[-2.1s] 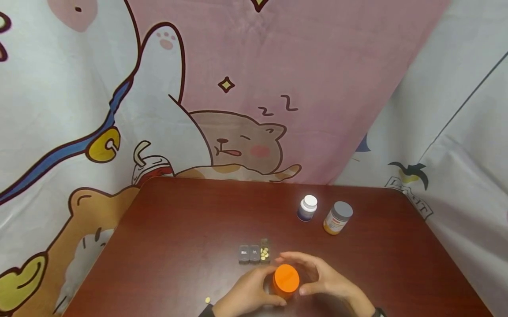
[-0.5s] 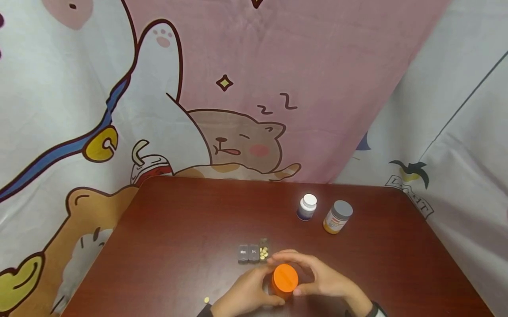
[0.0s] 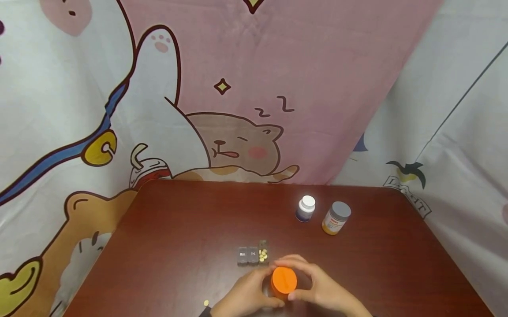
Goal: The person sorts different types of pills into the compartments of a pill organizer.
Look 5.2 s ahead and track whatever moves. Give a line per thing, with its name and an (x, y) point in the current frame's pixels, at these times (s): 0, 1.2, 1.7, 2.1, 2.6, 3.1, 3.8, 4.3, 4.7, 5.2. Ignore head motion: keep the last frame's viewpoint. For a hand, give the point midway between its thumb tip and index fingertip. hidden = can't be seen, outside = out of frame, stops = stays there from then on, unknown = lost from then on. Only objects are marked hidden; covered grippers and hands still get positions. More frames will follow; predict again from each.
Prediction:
orange pill bottle: (283, 283) (350, 252) (366, 249) (366, 245) stops
left hand: (283, 289) (281, 286) (282, 287) (280, 284) (269, 271) (245, 258) (243, 259) stops
right hand: (280, 282) (353, 244) (374, 240) (375, 236) (365, 243) (279, 254) (264, 264) (265, 271) (262, 270) (249, 264)

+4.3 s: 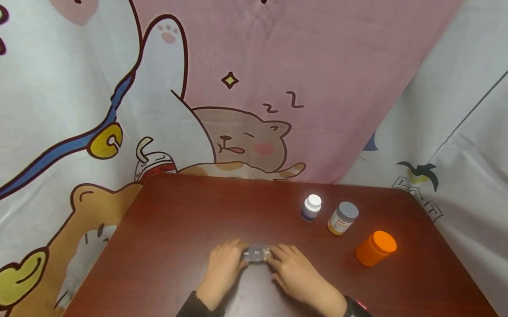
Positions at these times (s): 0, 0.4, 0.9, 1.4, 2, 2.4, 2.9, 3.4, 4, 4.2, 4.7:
grey pill bottle with white and orange label: (341, 222) (341, 222) (341, 222) (341, 222) (341, 222) (341, 222) (341, 222) (340, 223) (338, 224) (339, 223) (333, 232)
grey bottle cap with orange inside: (348, 210) (348, 210) (348, 210) (348, 210) (348, 210) (348, 210) (348, 210) (348, 210) (346, 211) (346, 210) (341, 223)
left hand: (246, 259) (246, 259) (246, 259) (245, 260) (245, 261) (245, 261) (246, 259) (245, 258) (246, 258) (246, 256) (257, 265)
right hand: (268, 270) (266, 270) (253, 263) (257, 257) (256, 259) (251, 241) (257, 241) (310, 222) (343, 213) (343, 212) (336, 225)

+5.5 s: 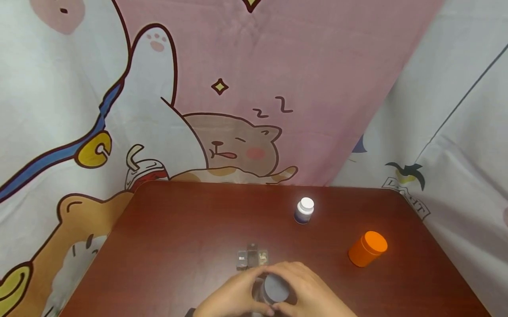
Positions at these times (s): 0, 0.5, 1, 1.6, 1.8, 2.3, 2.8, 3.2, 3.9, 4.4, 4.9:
left hand: (276, 293) (277, 299) (277, 301) (277, 303) stops
right hand: (267, 292) (265, 295) (271, 294) (269, 297) (269, 298) (270, 300) (279, 292) (286, 298) (271, 296) (268, 302) (277, 290)

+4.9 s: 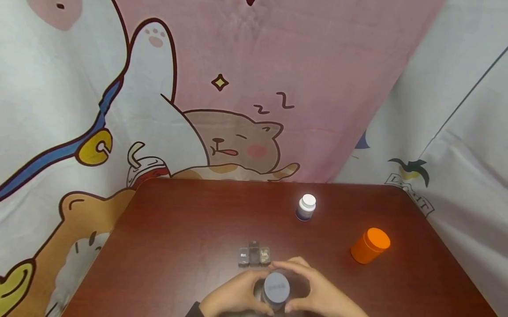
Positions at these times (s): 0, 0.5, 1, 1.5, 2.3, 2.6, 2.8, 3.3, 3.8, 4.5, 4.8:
right hand: (278, 287) (283, 294) (272, 295) (271, 297) (280, 286) (279, 295) (276, 294) (268, 295) (271, 301) (285, 295) (283, 297)

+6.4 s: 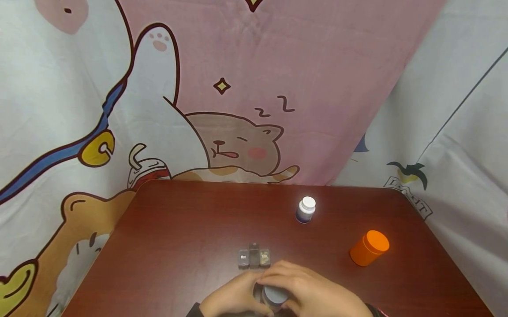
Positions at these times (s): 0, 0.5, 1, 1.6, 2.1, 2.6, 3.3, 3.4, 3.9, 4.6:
grey pill bottle with white and orange label: (272, 299) (272, 299) (274, 294) (274, 295) (274, 295) (275, 295) (274, 295) (274, 295) (275, 295) (278, 277)
grey bottle cap with orange inside: (275, 292) (279, 291) (311, 287) (349, 299) (357, 304) (361, 306) stops
left hand: (278, 305) (277, 305) (278, 305) (278, 305) (277, 306) (278, 305) (255, 291) (249, 286) (238, 262) (243, 260)
right hand: (268, 301) (271, 299) (300, 295) (346, 302) (354, 305) (360, 309) (348, 307) (337, 305) (277, 300) (276, 284)

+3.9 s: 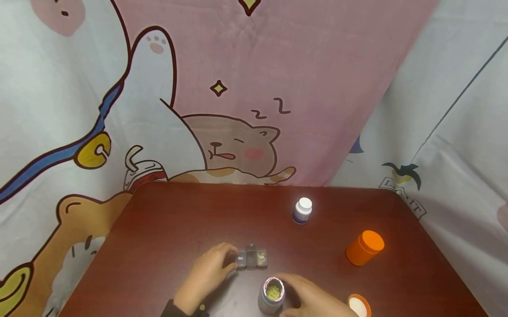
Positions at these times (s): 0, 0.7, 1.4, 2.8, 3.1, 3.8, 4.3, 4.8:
grey pill bottle with white and orange label: (271, 295) (275, 278) (269, 255) (260, 254) (259, 254) (258, 253) (263, 253) (272, 256)
right hand: (273, 301) (272, 284) (265, 258) (259, 255) (259, 253) (257, 248) (259, 252) (267, 260)

